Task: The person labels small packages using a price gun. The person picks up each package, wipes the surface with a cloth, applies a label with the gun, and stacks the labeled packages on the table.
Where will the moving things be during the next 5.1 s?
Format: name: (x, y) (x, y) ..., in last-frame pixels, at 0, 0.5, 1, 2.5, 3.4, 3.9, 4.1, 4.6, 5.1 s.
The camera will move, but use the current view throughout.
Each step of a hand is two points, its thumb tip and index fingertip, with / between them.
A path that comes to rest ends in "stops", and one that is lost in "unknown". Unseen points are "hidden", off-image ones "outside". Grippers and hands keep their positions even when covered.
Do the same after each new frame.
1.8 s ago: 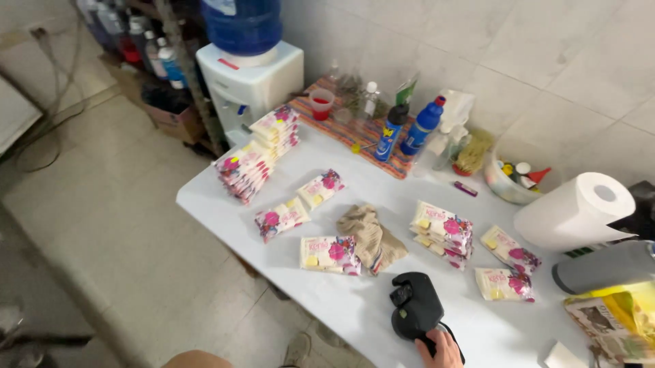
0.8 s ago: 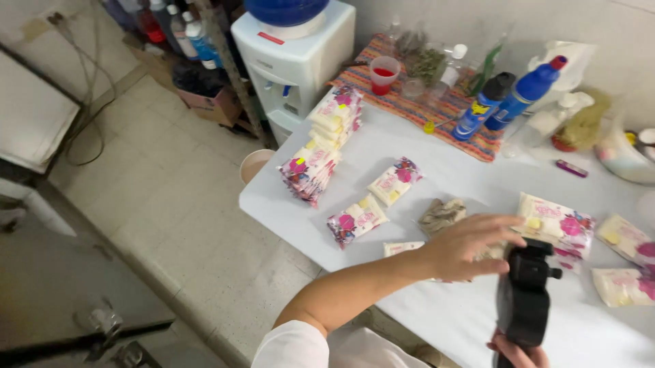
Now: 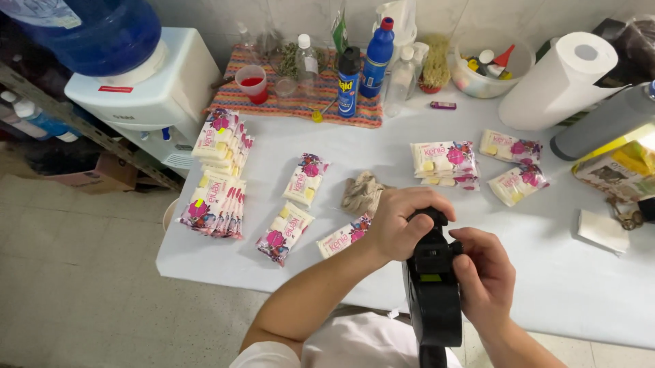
black price gun: (434, 288) (427, 298) (427, 307) (439, 326) (439, 330) (443, 333) (443, 333) (442, 327) (459, 270)
left hand: (429, 217)/(451, 221) (427, 227)/(448, 229) (426, 238)/(449, 239) (444, 259)/(466, 258) (447, 264)/(470, 260) (454, 270)/(475, 265) (456, 270)/(476, 265) (452, 263)/(470, 260) (481, 238)/(485, 204)
right hand: (463, 258)/(458, 236) (466, 262)/(457, 251) (471, 271)/(462, 259) (484, 295)/(478, 276) (493, 294)/(477, 282) (498, 293)/(476, 294) (500, 290)/(476, 298) (509, 367)/(484, 286) (428, 307)/(428, 284)

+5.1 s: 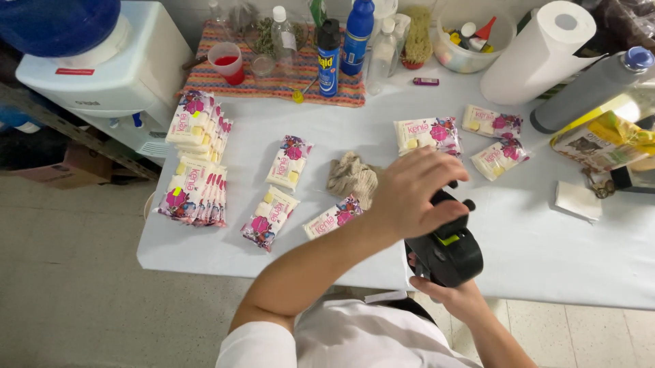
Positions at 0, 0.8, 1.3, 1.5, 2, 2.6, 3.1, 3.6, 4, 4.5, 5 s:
black price gun: (444, 245) (514, 263) (551, 332) (517, 320) (471, 273) (526, 327) outside outside (602, 299) (537, 284) (505, 279)
white and pink floral Kenia packet: (334, 218) (344, 221) (461, 241) (458, 239) (450, 237) (457, 239) (574, 271) (593, 268) stops
white and pink floral Kenia packet: (499, 157) (499, 157) (499, 157) (499, 157) (499, 157) (499, 157) (499, 157) (506, 160) (497, 213) (480, 234) (475, 236)
left hand: (462, 212)/(466, 178) (342, 246)/(333, 204) (444, 268)/(458, 231) (441, 267)/(449, 224) (440, 263)/(432, 228) (436, 266)/(446, 233) (546, 295)/(551, 262) (496, 185)/(491, 150) (480, 241)/(481, 209) (475, 264)/(457, 228) (457, 263)/(456, 228)
right hand: (415, 284)/(414, 261) (494, 301)/(493, 286) outside/(565, 361) (512, 355)/(522, 342) (467, 308)/(473, 318) (515, 358)/(511, 361) outside outside/(649, 350) (598, 335)/(591, 321) (535, 319)/(539, 329) (513, 319)/(523, 329)

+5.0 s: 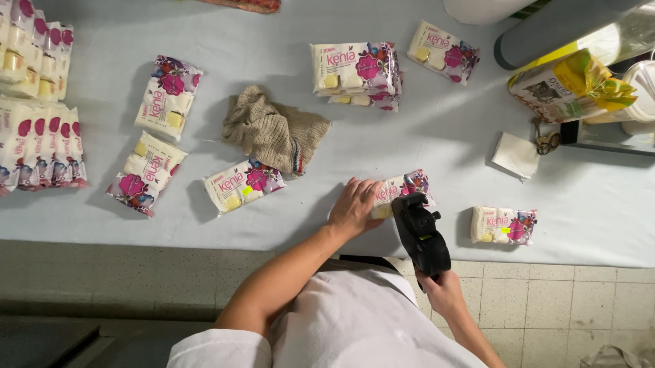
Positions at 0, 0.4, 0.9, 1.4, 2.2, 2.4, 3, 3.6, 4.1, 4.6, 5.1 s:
black price gun: (421, 236) (450, 262) (553, 328) (555, 336) (554, 351) (529, 323) (460, 288) (422, 251) (434, 278) (522, 306) (565, 338)
white and pink floral Kenia packet: (397, 193) (403, 195) (489, 213) (516, 229) (515, 227) (515, 227) (515, 227) (515, 227) (515, 227) (515, 227) hidden
white and pink floral Kenia packet: (443, 52) (443, 52) (443, 52) (443, 52) (439, 66) (446, 122) (408, 211) (404, 211) (407, 213) (416, 205) (533, 230)
left hand: (377, 218)/(379, 182) (384, 223)/(392, 184) (478, 239)/(472, 199) (487, 255)/(513, 217) (417, 84)/(429, 46) (423, 143)/(428, 107) (386, 219)/(419, 210) (375, 219)/(436, 205) (375, 219)/(436, 206) (407, 228)/(428, 184) (515, 255)/(554, 210)
right hand: (419, 275)/(426, 284) (444, 299)/(449, 308) (521, 345)/(510, 341) (531, 350)/(523, 343) (519, 359)/(524, 352) (499, 337)/(503, 329) (439, 316)/(441, 304) (420, 294)/(425, 296) (432, 320)/(442, 331) (502, 335)/(493, 334) (543, 364)/(532, 362)

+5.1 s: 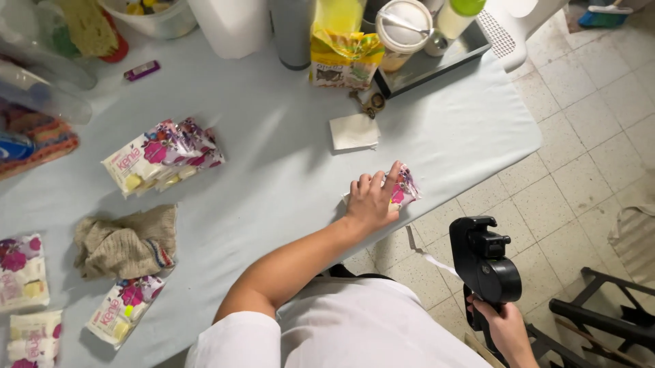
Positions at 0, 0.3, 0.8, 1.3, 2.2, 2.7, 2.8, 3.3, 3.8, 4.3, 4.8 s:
black price gun: (484, 266) (478, 270) (434, 241) (374, 256) (290, 256) (361, 272) (383, 268) (455, 267) (423, 238) (370, 253) (318, 256)
white and pink floral Kenia packet: (144, 156) (144, 156) (152, 155) (256, 224) (259, 235) (271, 227) (283, 216) (359, 159) (362, 163) stops
white and pink floral Kenia packet: hidden hidden hidden (164, 157) (164, 157) (164, 157) (164, 157) (164, 157) (160, 159) (242, 200) (264, 232)
left hand: (400, 218)/(396, 164) (393, 217)/(383, 169) (168, 181)/(135, 131) (265, 244)/(247, 208) (259, 257)/(241, 231) (276, 251)/(254, 228) (290, 239)/(265, 215) (357, 183)/(341, 148) (218, 163)/(190, 139) (254, 221)/(232, 184) (270, 263)/(242, 224)
right hand: (477, 302)/(469, 305) (472, 302)/(464, 304) (428, 280)/(423, 268) (370, 298)/(366, 290) (300, 295)/(312, 297) (362, 311)/(366, 309) (381, 307)/(380, 303) (446, 303)/(439, 301) (417, 277)/(416, 259) (365, 294)/(363, 286) (324, 295)/(331, 303)

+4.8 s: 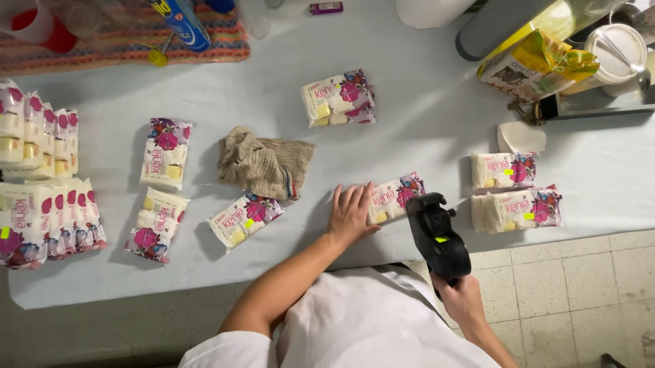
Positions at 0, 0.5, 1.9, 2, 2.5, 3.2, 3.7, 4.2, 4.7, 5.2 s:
black price gun: (438, 239) (416, 229) (563, 294) (572, 296) (528, 263) (474, 261) (426, 236) (407, 224) (450, 256) (500, 268)
white and pink floral Kenia packet: (394, 198) (390, 199) (514, 164) (521, 168) (515, 169) stops
white and pink floral Kenia packet: (336, 96) (336, 96) (336, 96) (336, 96) (336, 92) (385, 189) (382, 205) (378, 208) (386, 206) (399, 193)
left hand: (386, 228)/(371, 182) (377, 218)/(366, 186) (498, 187)/(510, 148) (515, 186)/(519, 149) (365, 116)/(352, 94) (381, 209)/(377, 167) (373, 237)/(357, 198) (373, 236)/(355, 199) (375, 235)/(362, 196) (402, 215)/(404, 170)
right hand: (434, 277)/(438, 287) (419, 267)/(425, 272) (544, 324)/(537, 315) (552, 325)/(547, 314) (513, 297)/(507, 285) (457, 294)/(453, 284) (427, 275)/(436, 289) (416, 262)/(430, 274) (454, 294)/(472, 309) (491, 306)/(495, 315)

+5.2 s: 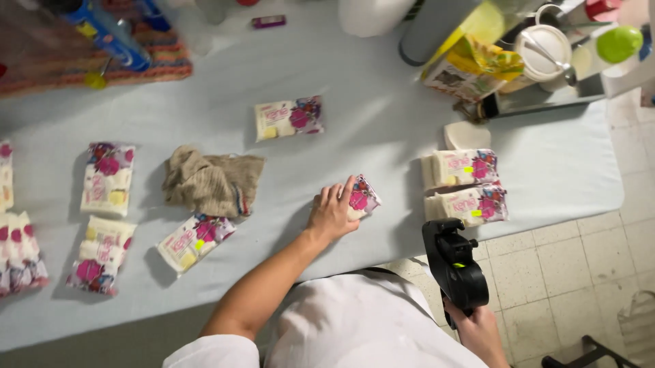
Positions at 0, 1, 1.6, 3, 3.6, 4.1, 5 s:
black price gun: (455, 266) (490, 258) (393, 237) (415, 259) (460, 274) (455, 260) (382, 246)
white and pink floral Kenia packet: (354, 199) (471, 162) (471, 162) (471, 162) (471, 162) hidden hidden
white and pink floral Kenia packet: (290, 118) (291, 114) (337, 202) (344, 204) (446, 153) (471, 152) (471, 152)
left hand: (359, 220)/(355, 176) (311, 130)/(287, 88) (336, 231)/(320, 191) (340, 234)/(321, 194) (445, 180)/(446, 129) (440, 198)/(453, 150) (215, 248)/(192, 213)
right hand: (448, 304)/(454, 313) (475, 293)/(474, 281) (391, 275)/(400, 288) (416, 297)/(421, 295) (459, 312)/(464, 318) (455, 299)/(458, 299) (383, 284)/(381, 279)

